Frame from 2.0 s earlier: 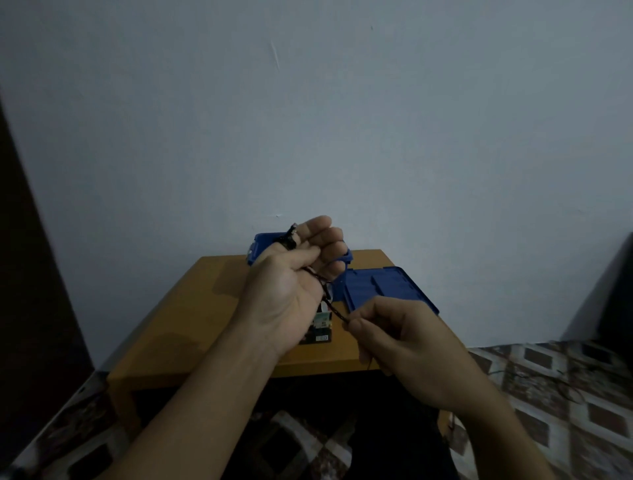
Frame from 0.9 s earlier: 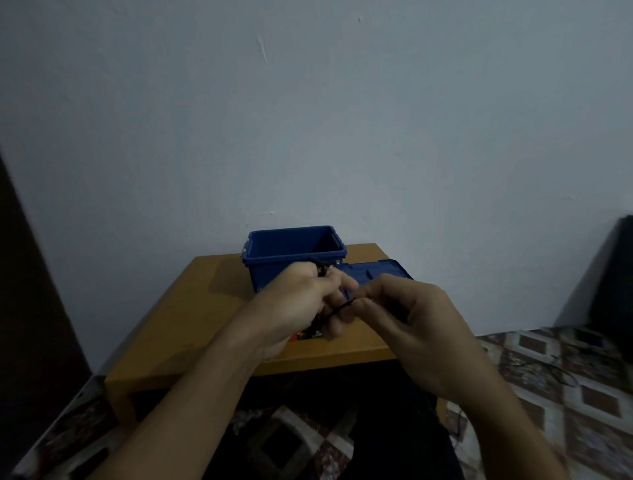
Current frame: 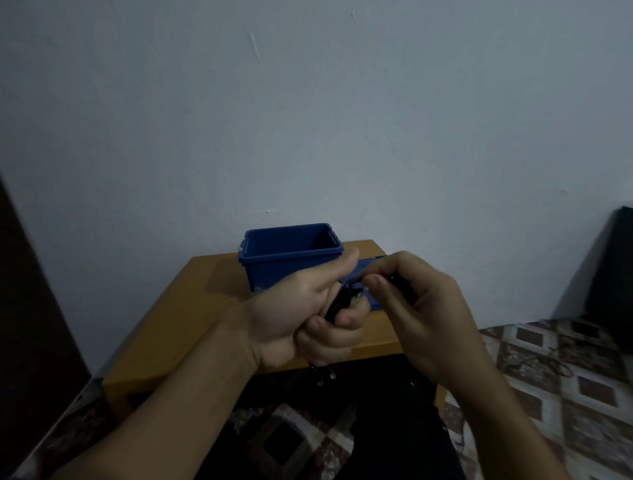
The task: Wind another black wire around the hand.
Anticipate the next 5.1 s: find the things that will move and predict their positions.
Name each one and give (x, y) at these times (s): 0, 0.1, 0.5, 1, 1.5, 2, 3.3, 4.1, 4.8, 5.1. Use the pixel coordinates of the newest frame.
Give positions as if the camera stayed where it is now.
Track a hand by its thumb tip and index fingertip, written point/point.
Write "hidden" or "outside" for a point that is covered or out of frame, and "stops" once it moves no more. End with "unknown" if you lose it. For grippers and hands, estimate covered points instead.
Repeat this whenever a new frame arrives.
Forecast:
black string-light wire: (340, 302) (340, 292) (336, 288) (327, 272) (321, 285) (310, 272) (339, 297) (334, 282) (322, 273) (310, 270)
left hand: (358, 250)/(337, 319) (358, 250)/(346, 310) (343, 249)/(374, 253) (318, 223)/(368, 235) (282, 209)/(313, 233) (267, 217)/(305, 227) (357, 255)/(339, 318) (348, 253)/(366, 283) (316, 221)/(318, 240) (299, 217)/(306, 244)
right hand: (369, 278)/(362, 284) (363, 278)/(356, 286) (354, 297)/(341, 310) (341, 318)/(326, 330) (342, 312)/(342, 331) (354, 303)/(357, 329) (384, 270)/(378, 282) (358, 295)/(346, 313) (336, 320)/(331, 335) (329, 337)/(323, 321)

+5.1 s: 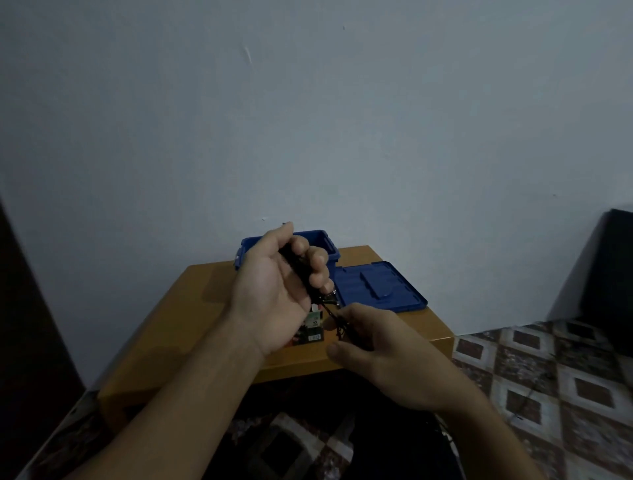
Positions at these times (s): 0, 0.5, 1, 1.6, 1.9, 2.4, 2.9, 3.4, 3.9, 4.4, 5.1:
black string-light wire: (306, 278) (306, 280) (317, 297) (332, 299) (338, 305) (328, 292) (321, 273) (311, 272) (304, 276) (313, 293) (348, 307)
left hand: (295, 226)/(301, 252) (288, 220)/(319, 239) (325, 244)/(343, 281) (346, 243)/(345, 329) (354, 252)/(322, 325) (341, 269)/(347, 304) (324, 239)/(346, 233) (317, 237)/(328, 221) (304, 249)/(316, 232) (313, 250)/(331, 267) (362, 262)/(362, 339)
right hand: (326, 344)/(320, 329) (336, 327)/(340, 341) (350, 300)/(381, 320) (369, 284)/(361, 286) (362, 283)/(357, 286) (356, 298)/(345, 308) (339, 326)/(334, 330) (342, 320)/(333, 329) (341, 316)/(359, 339) (365, 323)/(356, 325) (388, 279)/(386, 299)

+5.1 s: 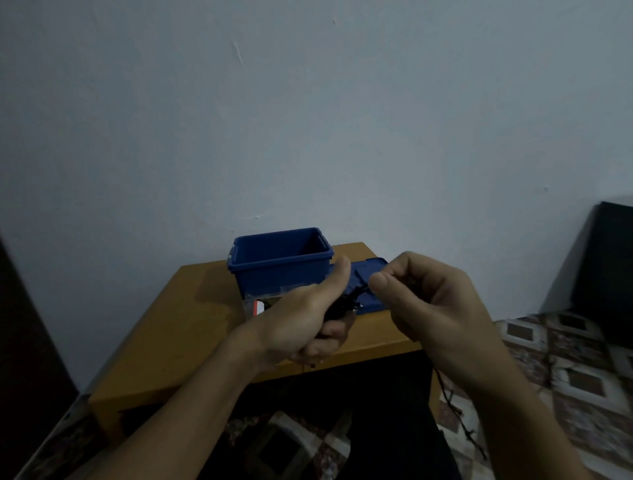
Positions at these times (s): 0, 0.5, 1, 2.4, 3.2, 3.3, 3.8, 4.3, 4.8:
black string-light wire: (340, 306) (326, 293) (311, 268) (301, 253) (326, 289) (330, 300) (340, 309) (324, 283) (310, 261)
left hand: (353, 259)/(355, 337) (343, 260)/(312, 317) (297, 212)/(348, 251) (272, 199)/(298, 189) (310, 240)/(343, 273) (325, 255)/(373, 305) (357, 251)/(350, 344) (336, 236)/(316, 304) (304, 212)/(314, 283)
right hand: (379, 276)/(379, 297) (369, 274)/(361, 281) (341, 308)/(336, 323) (339, 314)/(344, 333) (372, 281)/(381, 308) (376, 280)/(370, 297) (370, 280)/(363, 285) (360, 293)/(338, 300) (345, 303)/(332, 320)

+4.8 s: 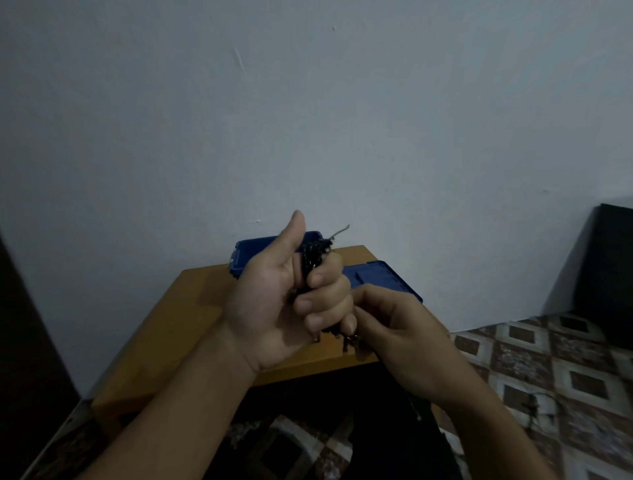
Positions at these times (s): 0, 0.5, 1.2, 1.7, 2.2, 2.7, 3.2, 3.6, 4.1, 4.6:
black string-light wire: (312, 264) (314, 263) (311, 259) (314, 263) (315, 267) (328, 290) (336, 305) (327, 284) (312, 277) (310, 285)
left hand: (305, 216)/(316, 286) (281, 198)/(349, 220) (263, 199)/(356, 217) (287, 205)/(336, 221) (288, 214)/(333, 238) (316, 241)/(355, 274) (348, 247)/(327, 333) (322, 228)/(319, 308) (294, 221)/(330, 282) (273, 225)/(346, 250)
right hand: (346, 305)/(334, 323) (347, 314)/(336, 328) (343, 313)/(343, 339) (356, 295)/(387, 319) (362, 287)/(372, 310) (369, 296)/(366, 300) (375, 276)/(355, 288) (357, 291)/(344, 302) (350, 298)/(326, 306) (345, 325)/(335, 322)

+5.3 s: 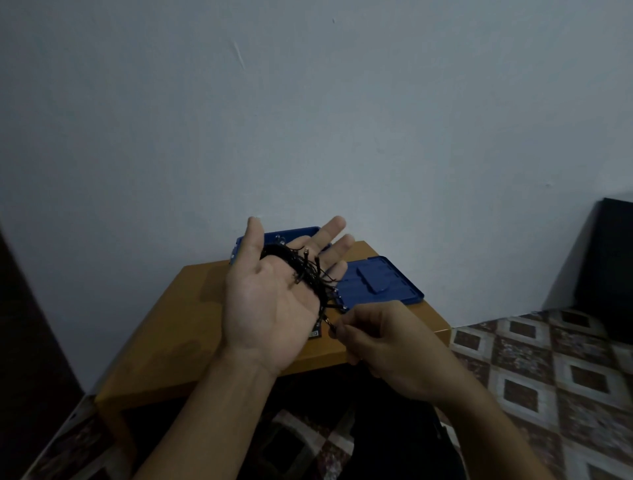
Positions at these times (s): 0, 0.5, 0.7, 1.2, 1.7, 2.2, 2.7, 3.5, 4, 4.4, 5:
black string-light wire: (310, 273) (306, 268) (313, 270) (318, 286) (337, 315) (331, 314) (323, 291) (311, 279) (315, 272) (318, 272) (322, 267)
left hand: (255, 219)/(325, 225) (251, 214)/(298, 227) (275, 215)/(303, 228) (301, 225)/(325, 242) (335, 244)/(379, 317) (351, 248)/(358, 365) (319, 225)/(359, 328) (293, 221)/(346, 297) (286, 215)/(358, 271) (273, 217)/(365, 249) (276, 208)/(355, 235)
right hand: (338, 323)/(337, 342) (341, 303)/(375, 340) (350, 295)/(375, 328) (368, 285)/(384, 308) (372, 284)/(361, 295) (367, 283)/(366, 287) (363, 282)/(351, 289) (354, 297)/(330, 289) (350, 304)/(332, 305) (337, 320)/(340, 348) (340, 319)/(323, 329)

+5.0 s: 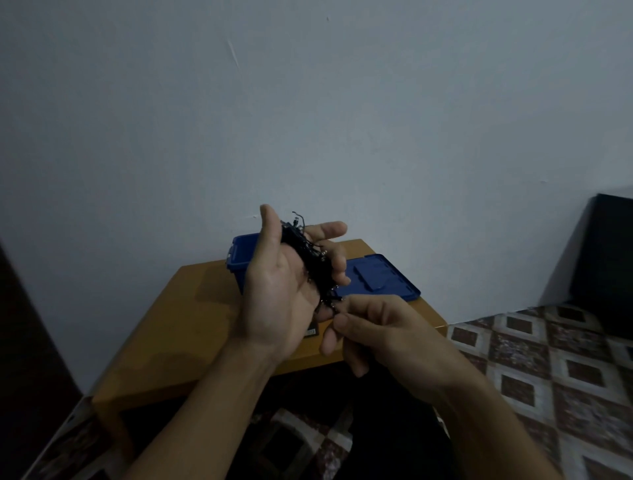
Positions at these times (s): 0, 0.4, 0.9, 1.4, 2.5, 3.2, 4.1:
black string-light wire: (316, 265) (322, 272) (318, 277) (329, 289) (339, 327) (333, 313) (322, 269)
left hand: (269, 207)/(349, 233) (288, 220)/(355, 244) (299, 223)/(349, 242) (320, 240)/(361, 289) (364, 295)/(385, 351) (342, 256)/(383, 335) (291, 204)/(363, 228)
right hand: (336, 316)/(319, 327) (344, 311)/(328, 327) (361, 295)/(360, 318) (372, 274)/(373, 300) (368, 274)/(360, 289) (365, 284)/(347, 293) (341, 307)/(324, 304)

